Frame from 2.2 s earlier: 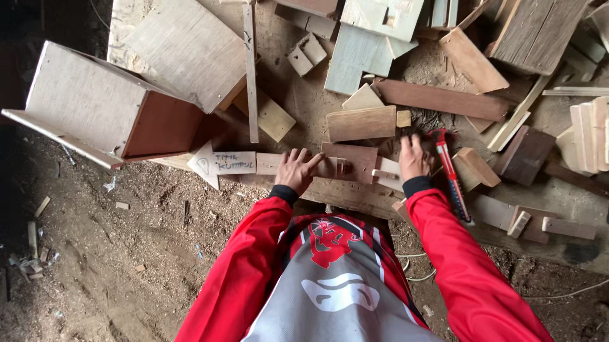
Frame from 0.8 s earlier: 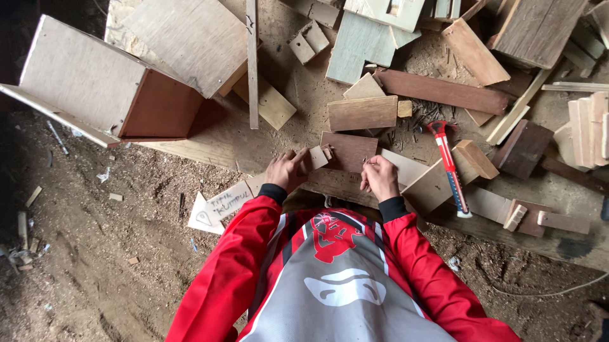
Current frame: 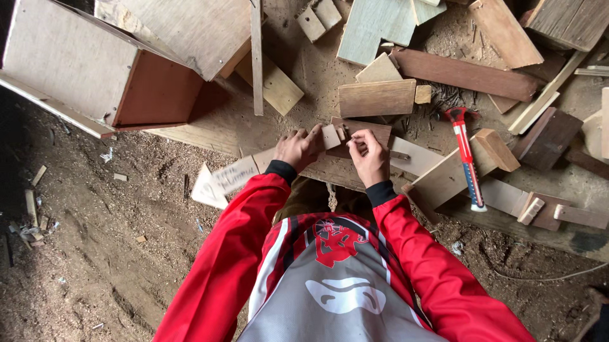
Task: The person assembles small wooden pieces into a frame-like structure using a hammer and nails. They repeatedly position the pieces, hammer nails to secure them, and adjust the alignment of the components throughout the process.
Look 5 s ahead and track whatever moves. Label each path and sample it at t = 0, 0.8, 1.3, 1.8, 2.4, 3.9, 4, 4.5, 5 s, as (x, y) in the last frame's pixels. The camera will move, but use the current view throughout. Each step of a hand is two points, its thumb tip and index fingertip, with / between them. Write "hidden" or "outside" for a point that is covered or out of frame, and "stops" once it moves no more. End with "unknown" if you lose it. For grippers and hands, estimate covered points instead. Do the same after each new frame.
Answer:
wooden arrow sign with handwriting: (266, 161) (286, 196) (296, 194) (305, 198) (285, 186) (296, 205) stops
left hand: (315, 158)/(319, 122) (331, 170)/(317, 138) (327, 169)/(316, 144) (321, 153)/(322, 163) (330, 157)/(316, 151) (330, 201)/(323, 178) (331, 200)/(323, 178) (335, 206)/(323, 179) (335, 207)/(321, 183)
right hand: (351, 141)/(355, 136) (345, 134)/(345, 132) (348, 132)/(350, 130) (357, 135)/(356, 132) (352, 130)/(354, 129) (355, 179)/(360, 182) (355, 180)/(360, 182) (354, 181)/(359, 183) (354, 180)/(359, 176)

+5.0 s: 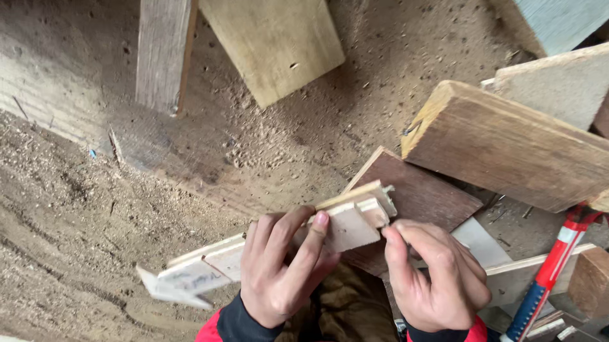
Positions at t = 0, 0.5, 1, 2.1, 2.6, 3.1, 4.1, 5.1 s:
wooden arrow sign with handwriting: (259, 249) (257, 252) (243, 260) (233, 254) (230, 245) (230, 245) (240, 223) (232, 222)
red claw hammer: (554, 266) (554, 266) (554, 266) (554, 266) (554, 266) (554, 266) (554, 266) (500, 293)
small metal nail: (386, 225) (401, 212) (396, 214) (396, 221) hidden hidden hidden hidden
left hand: (334, 253)/(323, 213) (327, 244)/(318, 218) (326, 245)/(329, 214) (330, 255)/(338, 207) (336, 254)/(341, 207) (369, 251)/(376, 213) (383, 229)/(394, 218) (373, 218)/(386, 210)
right hand: (391, 222)/(407, 226) (412, 216)/(423, 212) (409, 216)/(413, 216) (406, 228)/(413, 222) (393, 233)/(398, 228) (390, 224)/(401, 227) (467, 238)/(474, 229) (469, 284)/(479, 276)

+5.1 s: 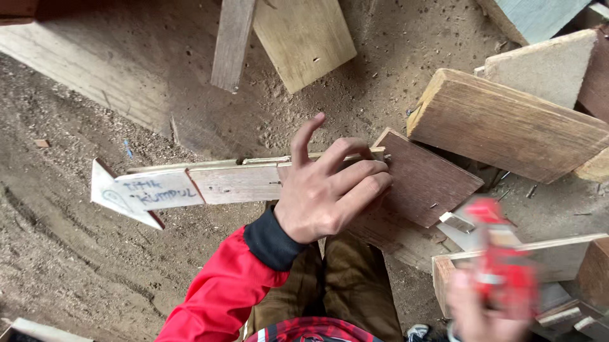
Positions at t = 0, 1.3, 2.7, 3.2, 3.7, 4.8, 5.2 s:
wooden arrow sign with handwriting: (238, 183) (211, 224) (201, 224) (203, 240) (206, 235) (223, 265) (215, 284)
red claw hammer: (500, 271) (426, 273) (447, 295) (452, 302) (421, 268) (480, 321) outside
left hand: (373, 187)/(385, 179) (377, 190)/(380, 178) (370, 188)/(371, 179) (372, 189)/(373, 178) (370, 191)/(373, 178) (329, 203)/(328, 160) (325, 204)/(321, 166)
right hand: (472, 266)/(482, 257) (409, 259)/(413, 244) (417, 264)/(417, 262) (425, 270)/(425, 266) (410, 258)/(415, 248) (442, 267)/(443, 266) (428, 245)/(426, 245)

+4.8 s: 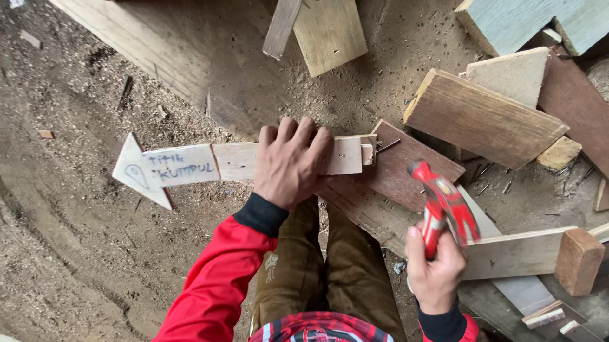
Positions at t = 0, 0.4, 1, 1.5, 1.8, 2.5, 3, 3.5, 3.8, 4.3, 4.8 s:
wooden arrow sign with handwriting: (245, 161) (239, 167) (248, 337) (190, 292) (271, 241) (453, 226) (477, 194) stops
red claw hammer: (435, 223) (436, 242) (411, 202) (358, 209) (359, 320) (359, 320) (359, 320) (353, 222) (359, 228) (357, 224) (357, 240)
thick brown wooden block with small end piece: (485, 120) (485, 120) (485, 120) (485, 120) (485, 120) (276, 105) (276, 117) (308, 100) stops
small reddish-brown plywood panel: (409, 166) (409, 166) (409, 166) (409, 166) (409, 166) (409, 166) (409, 166) (255, 135) (250, 117) (239, 132) (232, 134)
left hand: (323, 169)/(324, 124) (319, 165)/(320, 120) (313, 273)/(335, 241) (277, 271)/(315, 236) (318, 274)/(363, 231) (217, 110)/(222, 69) (235, 106)/(238, 74) (216, 106)/(227, 65) (225, 95)/(229, 69) (239, 108)/(236, 101) (288, 122)/(306, 113)
right hand: (414, 224)/(415, 225) (402, 206)/(401, 210) (392, 168)/(407, 152) (359, 187)/(380, 175) (314, 236)/(335, 213) (470, 287)/(461, 265) (412, 229)/(417, 222) (320, 165)/(331, 165) (322, 171)/(334, 171) (324, 183)/(327, 189) (317, 199)/(316, 206)

